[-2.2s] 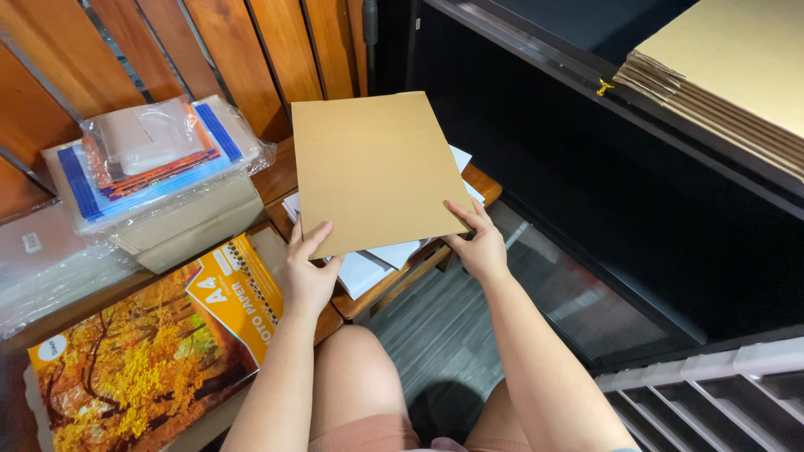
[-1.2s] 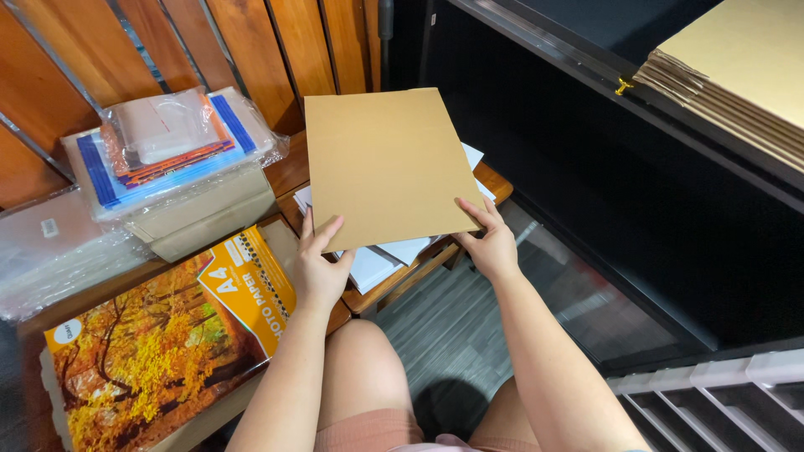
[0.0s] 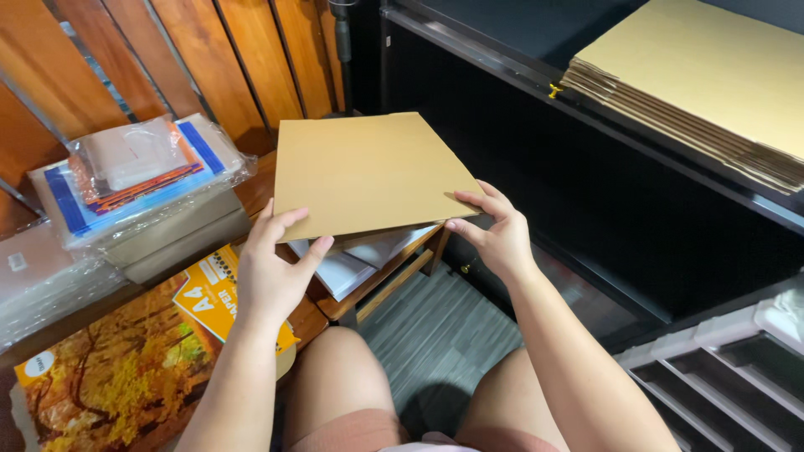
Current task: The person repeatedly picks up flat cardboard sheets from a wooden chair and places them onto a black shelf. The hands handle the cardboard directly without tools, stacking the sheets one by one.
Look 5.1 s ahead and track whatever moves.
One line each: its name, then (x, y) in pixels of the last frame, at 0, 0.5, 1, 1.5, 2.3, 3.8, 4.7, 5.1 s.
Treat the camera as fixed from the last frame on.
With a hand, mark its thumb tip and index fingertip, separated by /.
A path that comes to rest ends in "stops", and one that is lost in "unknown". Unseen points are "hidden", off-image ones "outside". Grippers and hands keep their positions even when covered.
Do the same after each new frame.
flat brown cardboard sheet: (364, 172) (416, 122) (631, 31) (733, 74) (744, 68) (656, 67) stops
flat brown cardboard sheet: hidden (394, 191) (394, 191) (394, 191) (394, 191) (394, 191) (361, 176) (357, 177)
left hand: (330, 238)/(306, 209) (356, 206)/(323, 165) (518, 120)/(495, 66) (600, 96)/(593, 57) (623, 80)/(609, 58) (381, 235)/(361, 203) (351, 245)/(332, 223) (351, 246)/(332, 224)
right hand: (448, 224)/(461, 191) (528, 192)/(546, 153) (726, 165)/(777, 126) (781, 171)/outside (778, 153)/(801, 142) (494, 229)/(496, 211) (410, 233)/(419, 203) (409, 232)/(420, 202)

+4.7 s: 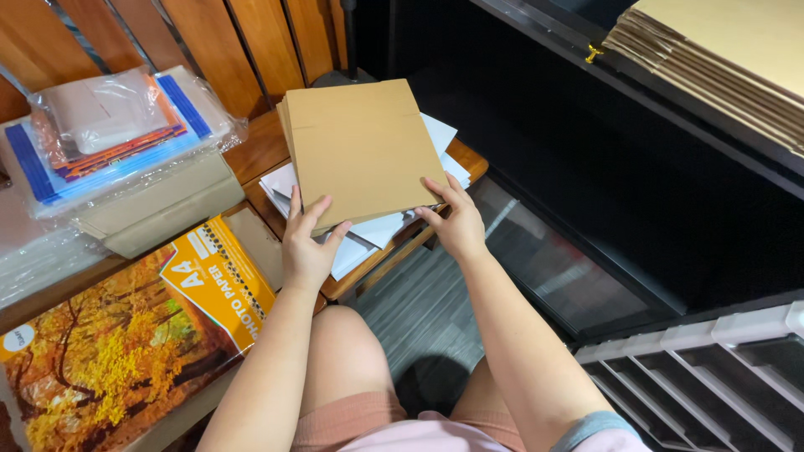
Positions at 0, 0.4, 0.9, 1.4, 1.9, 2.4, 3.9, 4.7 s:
flat brown cardboard sheet: (362, 151) (360, 151) (358, 154) (357, 153) (357, 154) (360, 155) (361, 155) (430, 61)
left hand: (350, 224)/(329, 199) (349, 224)/(329, 200) (348, 226)/(330, 203) (346, 226)/(329, 203) (345, 228)/(330, 206) (342, 230)/(328, 206) (342, 227)/(330, 204) (377, 158)/(358, 123)
right hand: (415, 212)/(426, 179) (414, 211)/(427, 178) (415, 212)/(427, 180) (414, 211)/(427, 179) (417, 212)/(429, 180) (419, 212)/(428, 181) (424, 209)/(432, 179) (522, 133)/(543, 98)

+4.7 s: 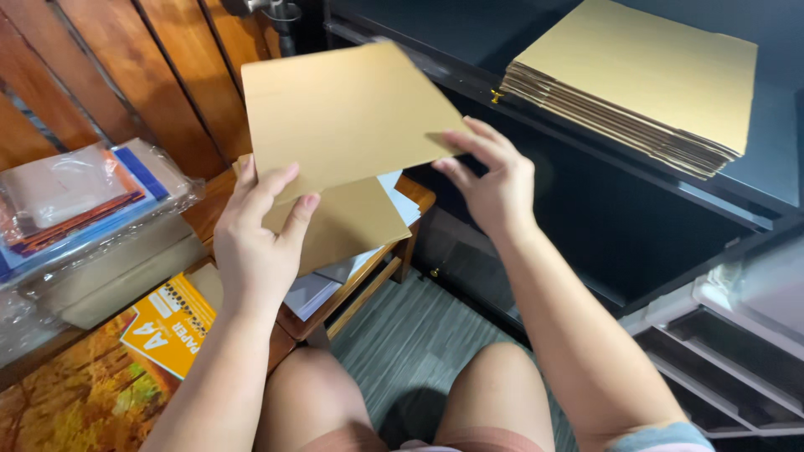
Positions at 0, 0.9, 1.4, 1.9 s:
flat brown cardboard sheet: (345, 116) (651, 21) (659, 40) (665, 57)
left hand: (314, 196)/(294, 169) (569, 66)/(562, 43) (573, 69)/(576, 52) (574, 79)/(577, 64)
right hand: (437, 163)/(447, 134) (701, 102)/(721, 89) (683, 108)/(698, 105) (680, 117)/(692, 117)

